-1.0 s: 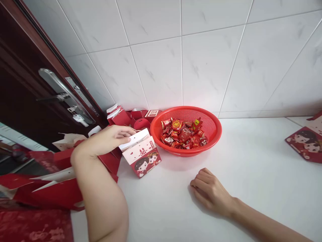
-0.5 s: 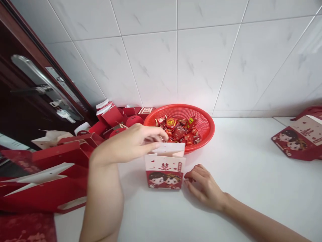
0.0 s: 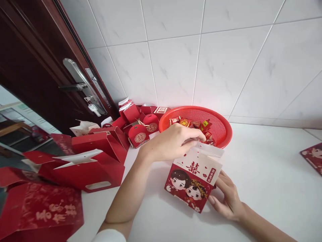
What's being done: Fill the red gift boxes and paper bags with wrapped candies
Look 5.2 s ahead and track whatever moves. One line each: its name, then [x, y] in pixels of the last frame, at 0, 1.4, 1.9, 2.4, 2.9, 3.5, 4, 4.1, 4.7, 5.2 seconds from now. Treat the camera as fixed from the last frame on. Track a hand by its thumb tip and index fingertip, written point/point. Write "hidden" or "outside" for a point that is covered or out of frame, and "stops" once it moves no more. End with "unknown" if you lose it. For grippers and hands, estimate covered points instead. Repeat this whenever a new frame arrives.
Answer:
bunch of red wrapped candies: hidden hidden hidden hidden hidden [190, 125] [194, 122] [194, 122] [198, 117] [203, 113]
left hand: [195, 142]/[204, 145] [188, 141]/[191, 134] [183, 139]/[185, 136] [178, 135]/[185, 132] [182, 141]/[183, 139] [191, 130]/[193, 125] [194, 126]/[194, 121] [194, 126]/[194, 121] [199, 114]/[197, 118] [201, 115]/[199, 114]
right hand: [207, 193]/[207, 189] [199, 132]/[203, 134] [200, 129]/[199, 130] [202, 126]/[202, 127] [202, 128]/[201, 129] [193, 123]/[193, 128] [195, 124]/[195, 125] [196, 124]/[196, 124] [200, 118]/[208, 124] [208, 110]/[213, 117]

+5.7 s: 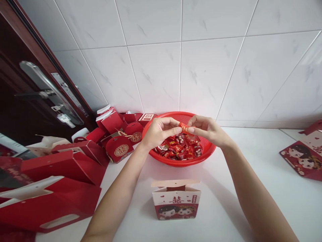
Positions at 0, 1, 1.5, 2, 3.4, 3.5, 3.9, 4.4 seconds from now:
bunch of red wrapped candies: [184, 127] [189, 129] [186, 131] [185, 132] [183, 127] [182, 126] [186, 125] [194, 126]
left hand: [186, 130]/[182, 129] [162, 143]/[165, 132] [164, 146]/[167, 137] [166, 147]/[166, 150] [179, 127]/[183, 122] [181, 129]/[184, 123] [172, 125]/[174, 119] [167, 130]/[170, 126]
right hand: [187, 132]/[190, 132] [185, 127]/[190, 129] [184, 132]/[188, 133] [183, 133]/[186, 134] [184, 127]/[188, 128] [182, 127]/[187, 127] [184, 125]/[187, 127] [190, 121]/[192, 123]

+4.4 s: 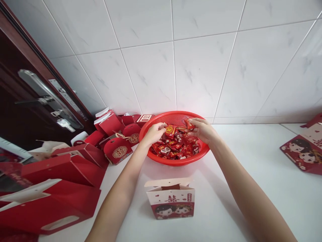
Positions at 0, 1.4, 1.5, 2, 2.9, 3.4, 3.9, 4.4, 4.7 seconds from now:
bunch of red wrapped candies: [190, 125] [191, 120] [192, 119] [202, 113] [198, 115] [191, 119] stops
left hand: [164, 130]/[168, 126] [164, 151]/[170, 149] [167, 148]/[171, 147] [184, 140]/[182, 139] [190, 116]/[190, 120] [190, 117]/[188, 121] [178, 135]/[178, 139] [173, 143]/[176, 144] [175, 132]/[178, 135]
right hand: [186, 120]/[189, 122] [187, 119]/[194, 120] [189, 118]/[195, 119] [200, 112]/[204, 112] [198, 114]/[199, 114] [190, 118]/[193, 117] [193, 116]/[199, 115] [192, 117]/[196, 116] [192, 117]/[196, 116]

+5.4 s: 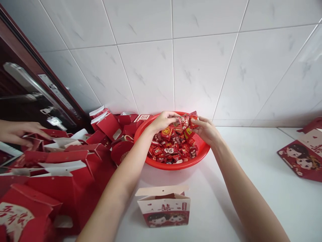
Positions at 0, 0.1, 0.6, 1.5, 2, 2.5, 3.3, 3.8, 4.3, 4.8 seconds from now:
bunch of red wrapped candies: [190, 122] [189, 122] [188, 122] [196, 124] [196, 125] [194, 126] [193, 131] [194, 129] [193, 125] [194, 125]
left hand: [181, 120]/[182, 120] [182, 118]/[182, 118] [180, 118]/[179, 121] [157, 163]/[166, 150] [173, 152]/[169, 151] [176, 142]/[167, 145] [165, 158]/[170, 152] [166, 152]/[170, 150] [166, 161]/[168, 163] [167, 142]/[167, 146]
right hand: [189, 120]/[191, 119] [189, 121]/[189, 118] [189, 121]/[188, 121] [191, 128]/[192, 127] [189, 130]/[191, 128] [189, 131]/[190, 129] [189, 138]/[191, 136] [190, 135]/[193, 133] [190, 128]/[189, 128] [191, 127]/[190, 127]

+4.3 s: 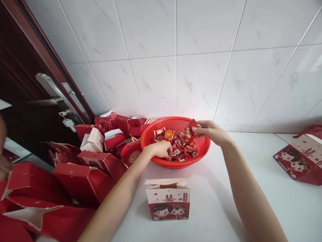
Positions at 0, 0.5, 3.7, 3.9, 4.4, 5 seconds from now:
red and white gift box with cartoon couple: [168, 201] [168, 201] [168, 201] [168, 201] [180, 199] [189, 198]
bunch of red wrapped candies: [194, 128] [194, 127] [199, 139] [197, 144] [199, 152] [193, 166]
left hand: [169, 160]/[171, 162] [169, 144]/[170, 147] unknown
right hand: [191, 130]/[190, 131] [192, 129]/[191, 129] [195, 149]/[195, 144] [193, 158]/[192, 148] [198, 170]/[198, 157] [191, 171]/[198, 173]

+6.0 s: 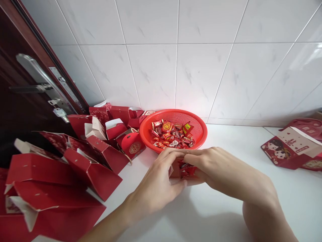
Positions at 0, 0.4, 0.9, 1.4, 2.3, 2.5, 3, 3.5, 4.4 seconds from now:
red and white gift box with cartoon couple: [185, 171] [186, 170] [184, 170] [186, 170] [183, 172] [181, 167] [183, 175] [185, 172] [188, 180]
bunch of red wrapped candies: [188, 169] [188, 166] [185, 166] [187, 167] [182, 170] [181, 167] hidden hidden hidden
left hand: [182, 178]/[191, 156] [195, 178]/[193, 156] [183, 176]/[189, 157] [187, 178]/[191, 158] [181, 179]/[190, 159] [181, 172]/[184, 154] [183, 169]/[182, 155] [175, 160]/[178, 136] [183, 156]/[179, 142]
right hand: [195, 168]/[192, 176] [200, 164]/[187, 170] [186, 169]/[183, 172] [194, 162]/[191, 172] [197, 171]/[187, 181] [198, 170]/[186, 169] [197, 167]/[199, 158] [200, 159]/[198, 145] [200, 153]/[197, 155]

